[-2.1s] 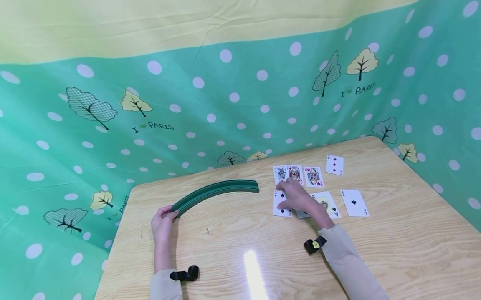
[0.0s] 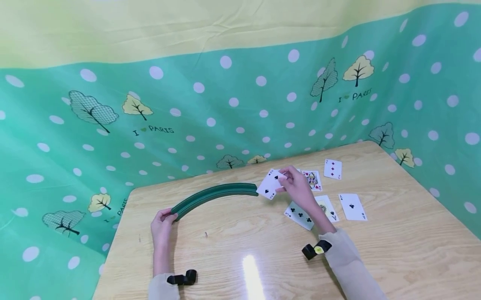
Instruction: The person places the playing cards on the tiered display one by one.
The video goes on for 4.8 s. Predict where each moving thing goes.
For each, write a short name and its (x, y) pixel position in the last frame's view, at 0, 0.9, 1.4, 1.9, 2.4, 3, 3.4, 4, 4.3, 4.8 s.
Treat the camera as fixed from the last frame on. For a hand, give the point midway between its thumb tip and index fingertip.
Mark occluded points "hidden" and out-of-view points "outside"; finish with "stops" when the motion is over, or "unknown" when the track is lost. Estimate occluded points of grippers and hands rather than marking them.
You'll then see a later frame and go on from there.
two of spades playing card: (271, 184) (259, 179) (249, 175) (235, 171) (220, 177) (200, 189) (196, 193) (190, 192) (185, 194) (184, 197)
right hand: (277, 177) (265, 170) (254, 164) (238, 161) (222, 167) (200, 180) (195, 184) (187, 183) (182, 186) (180, 189)

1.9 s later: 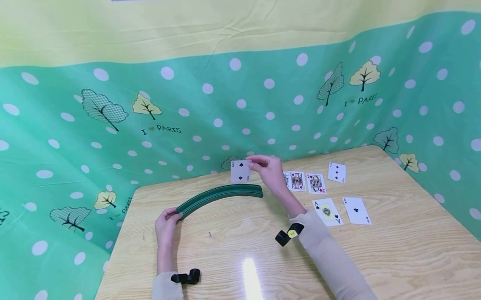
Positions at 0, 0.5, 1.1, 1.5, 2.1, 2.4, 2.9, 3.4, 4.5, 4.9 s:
two of spades playing card: (240, 172) (226, 177) (206, 189) (202, 193) (196, 192) (191, 194) (189, 196) (188, 198) stops
right hand: (244, 162) (228, 167) (206, 180) (201, 184) (193, 183) (189, 185) (186, 189) (184, 191) stops

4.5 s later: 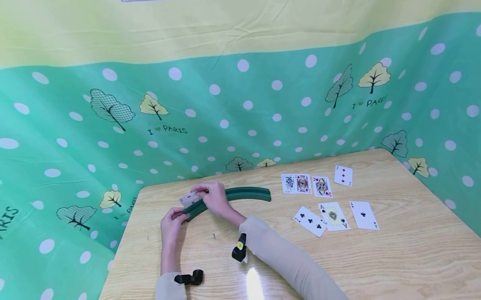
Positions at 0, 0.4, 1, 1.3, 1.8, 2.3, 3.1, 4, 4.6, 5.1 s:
ace of spades playing card: (334, 216) (334, 216) (334, 216) (334, 216) (334, 216) (334, 216) (334, 216) (334, 216) (334, 216) (339, 202)
right hand: (189, 193) (189, 195) (203, 186) (234, 187) (274, 180) (306, 178) (327, 183) (332, 199) (333, 208) (339, 192)

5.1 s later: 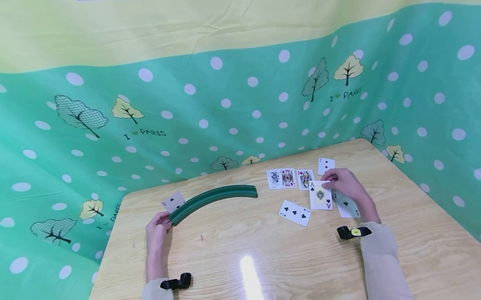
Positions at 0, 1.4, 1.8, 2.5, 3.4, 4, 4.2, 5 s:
ace of spades playing card: (321, 195) (319, 180) (318, 179) (317, 178) (279, 164) (250, 169) (242, 174) (217, 181)
right hand: (321, 184) (325, 169) (325, 168) (317, 165) (279, 158) (249, 162) (240, 165) (216, 177)

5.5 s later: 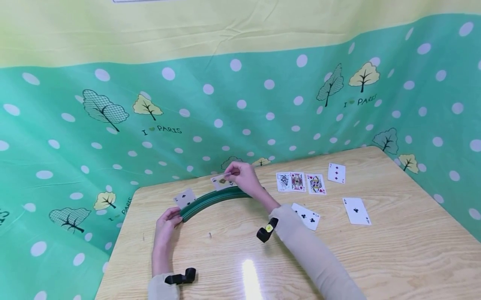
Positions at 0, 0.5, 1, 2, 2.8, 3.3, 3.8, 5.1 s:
ace of spades playing card: (223, 182) (219, 185) (216, 186) (213, 186) stops
right hand: (221, 178) (217, 181) (214, 183) (211, 183) (210, 185) (209, 185) (208, 186) (242, 183)

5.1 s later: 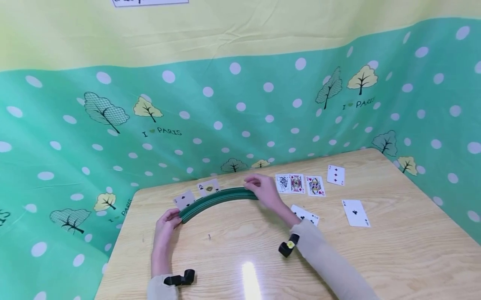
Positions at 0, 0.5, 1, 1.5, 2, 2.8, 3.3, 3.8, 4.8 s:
three of clubs playing card: (304, 217) (304, 217) (304, 217) (304, 217) (304, 217) (302, 220) (302, 218) (301, 215) (298, 203)
right hand: (241, 184) (273, 188) (292, 190) (294, 192) (295, 199) (293, 218) (295, 215) (291, 209) (284, 193)

